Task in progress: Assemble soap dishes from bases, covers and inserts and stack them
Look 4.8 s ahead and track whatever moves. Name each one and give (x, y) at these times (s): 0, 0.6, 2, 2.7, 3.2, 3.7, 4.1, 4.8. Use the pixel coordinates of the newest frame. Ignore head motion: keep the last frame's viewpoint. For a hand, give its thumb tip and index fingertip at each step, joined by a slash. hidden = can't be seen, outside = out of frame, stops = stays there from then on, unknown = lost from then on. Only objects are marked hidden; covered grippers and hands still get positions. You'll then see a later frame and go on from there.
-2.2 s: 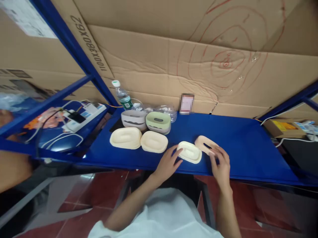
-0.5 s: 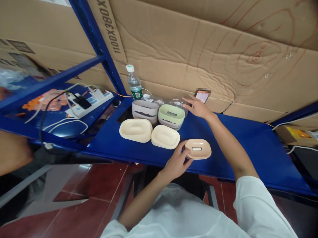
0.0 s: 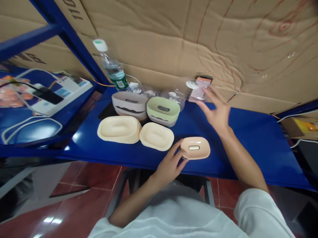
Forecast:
peach slotted soap dish insert: (195, 148) (195, 145) (203, 124) stops
clear soap dish cover: (198, 88) (194, 142) (206, 121) stops
green slotted soap dish insert: (163, 108) (163, 108) (161, 109) (198, 147) (187, 152) (188, 152) (188, 154) (190, 154)
cream soap dish base: (157, 136) (157, 136) (159, 136) (186, 156) (187, 152) (188, 152) (189, 154) hidden
clear soap dish cover: hidden hidden hidden hidden hidden (171, 99) (171, 96) (191, 152)
left hand: (186, 159)/(188, 154) (185, 156)/(185, 139) (147, 146)/(157, 141) (187, 165)/(189, 164) (178, 165)/(183, 158) (180, 165)/(182, 157) (179, 166)/(182, 158) (180, 167)/(181, 147)
right hand: (198, 105)/(201, 90) (202, 155)/(201, 143) (170, 120)/(164, 114) (214, 163)/(211, 157) (196, 167)/(191, 159) (185, 107)/(181, 96) (173, 101)/(174, 89) (200, 168)/(197, 153)

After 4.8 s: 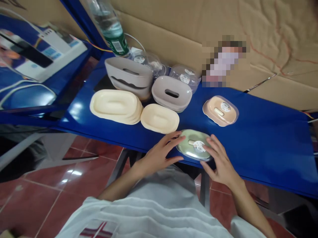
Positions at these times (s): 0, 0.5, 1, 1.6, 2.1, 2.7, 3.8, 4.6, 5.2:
peach slotted soap dish insert: (220, 112) (220, 112) (219, 111) (252, 100) stops
clear soap dish cover: (223, 109) (223, 109) (222, 108) (255, 97) stops
green slotted soap dish insert: (195, 145) (194, 142) (198, 144) (202, 141) (234, 118) (252, 118) (254, 121) stops
clear soap dish cover: (196, 144) (196, 141) (200, 142) (205, 139) (238, 117) (256, 117) stops
gray slotted soap dish insert: (171, 92) (171, 92) (171, 92) (171, 92) (171, 92) (171, 92) (171, 92) (168, 92) (207, 114)
cream soap dish base: (160, 118) (160, 118) (160, 118) (160, 118) (160, 118) (160, 119) (160, 120) (157, 122) (193, 141)
left hand: (181, 157)/(186, 137) (187, 157)/(186, 137) (188, 155)/(190, 141) (194, 152)/(198, 138) (191, 155)/(200, 148) (157, 132)/(160, 125) (151, 134)/(155, 132) (151, 136)/(155, 132) (187, 152)/(193, 151)
right hand: (203, 161)/(203, 146) (204, 156)/(202, 142) (219, 130)/(222, 116) (205, 158)/(202, 144) (239, 131)/(242, 116) (229, 115)/(237, 100) (208, 125)/(204, 118) (167, 106)/(163, 99) (214, 127)/(212, 122)

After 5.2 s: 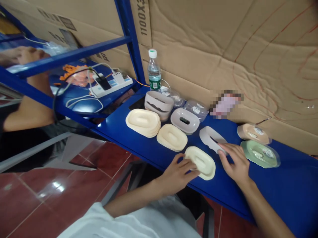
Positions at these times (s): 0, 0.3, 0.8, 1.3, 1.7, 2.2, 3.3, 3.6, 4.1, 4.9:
gray slotted soap dish insert: (214, 139) (206, 148) (203, 151) (202, 149) (201, 150) (203, 150) (202, 149) (218, 164) (302, 175) (280, 146)
cream soap dish base: (200, 163) (199, 161) (202, 153) (200, 150) (201, 150) (202, 151) hidden hidden hidden hidden
clear soap dish cover: (196, 110) (196, 110) (196, 110) (196, 110) (196, 110) (195, 109) (204, 148) (220, 164) (306, 173) (283, 144)
cream soap dish base: (172, 137) (172, 137) (172, 137) (172, 137) (172, 137) (172, 137) (172, 137) (172, 137) (172, 137) (188, 151)
left hand: (193, 173)/(200, 173) (191, 164)/(199, 158) (190, 164)/(199, 159) (190, 163)/(199, 158) (189, 160)/(196, 155) (183, 160)/(189, 153) (184, 162)/(189, 152) (181, 161)/(187, 154) (181, 159)/(187, 156) (182, 162)/(188, 160)
right hand: (220, 153)/(217, 147) (211, 160)/(206, 153) (203, 165)/(198, 160) (204, 162)/(203, 148) (207, 162)/(204, 148) (193, 112)/(200, 103) (206, 164)/(205, 151) (225, 185)/(226, 169) (300, 182)/(314, 175) (228, 149)/(228, 137)

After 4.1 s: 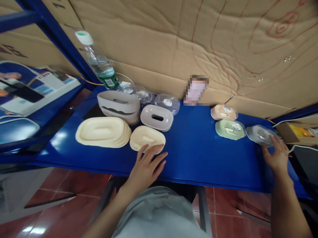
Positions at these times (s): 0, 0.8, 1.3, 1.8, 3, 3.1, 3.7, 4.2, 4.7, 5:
gray slotted soap dish insert: (260, 136) (245, 119) stops
clear soap dish cover: (263, 134) (246, 116) stops
gray slotted soap dish insert: (157, 117) (157, 117) (164, 115) (186, 152) (183, 154) (183, 154) (177, 157) (180, 155) (200, 157) (194, 157)
cream soap dish base: (148, 139) (168, 148) (171, 153) (185, 162) (183, 155) (182, 154) (178, 157) hidden hidden hidden
clear soap dish cover: (167, 103) (167, 103) (167, 103) (167, 103) (163, 102) (163, 100) (199, 139) (182, 153) (203, 155) (196, 155)
left hand: (162, 159)/(167, 154) (163, 162)/(168, 158) (165, 166)/(170, 162) (174, 164)/(179, 158) (173, 164)/(177, 161) (173, 164)/(176, 161) (174, 167)/(174, 150) (175, 165)/(174, 144) (174, 163)/(177, 151) (178, 168)/(181, 158)
right hand: (260, 142)/(268, 134) (204, 135)/(202, 123) (172, 133)/(166, 126) (192, 171)/(189, 162) (165, 101)/(167, 96) (160, 103)/(166, 95) (197, 147)/(202, 127) (186, 167)/(180, 153) (205, 170)/(204, 155) (198, 170)/(195, 155)

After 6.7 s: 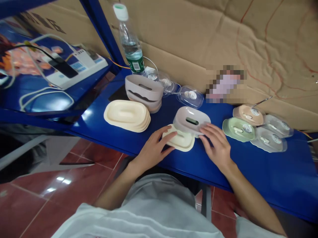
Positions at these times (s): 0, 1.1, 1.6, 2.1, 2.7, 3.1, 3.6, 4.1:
gray slotted soap dish insert: (192, 121) (191, 129) (172, 139) (172, 140) (170, 144) (171, 147) (181, 155) (262, 173)
cream soap dish base: (179, 138) (175, 146) (174, 141) (174, 140) hidden hidden hidden hidden
clear soap dish cover: (191, 97) (191, 97) (191, 97) (189, 95) (173, 142) (173, 146) (183, 152) (266, 172)
left hand: (172, 146)/(176, 135) (171, 157)/(170, 136) (164, 150)/(169, 140) (167, 153)/(167, 142) (167, 155)/(162, 128) (166, 158)/(166, 132) (167, 161)/(169, 135) (165, 148)/(169, 140)
right hand: (201, 136)/(198, 129) (197, 146)/(196, 138) (178, 156)/(173, 151) (187, 104)/(189, 90) (176, 156)/(171, 138) (176, 161)/(168, 146) (185, 167)/(181, 151) (258, 185)/(271, 172)

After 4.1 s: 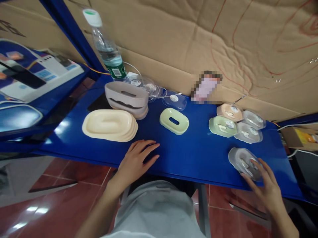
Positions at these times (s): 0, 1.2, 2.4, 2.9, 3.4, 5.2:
gray slotted soap dish insert: (245, 164) (247, 113) (234, 111) stops
clear soap dish cover: (248, 163) (250, 111) (237, 108) stops
green slotted soap dish insert: (174, 121) (174, 121) (173, 121) (175, 128) (165, 138) (235, 148)
cream soap dish base: (109, 124) (109, 124) (107, 124) (168, 145) (165, 140) (233, 155)
clear soap dish cover: (174, 100) (174, 100) (174, 100) (174, 100) (174, 100) (240, 140)
left hand: (156, 155)/(158, 145) (154, 153)/(157, 147) (107, 140)/(107, 132) (164, 155)/(162, 142) (158, 151)/(162, 140) (155, 150)/(150, 128)
right hand: (243, 175)/(252, 162) (244, 118)/(253, 108) (180, 143)/(175, 132) (183, 141)/(180, 134) (176, 148)/(169, 141) (249, 161)/(240, 143)

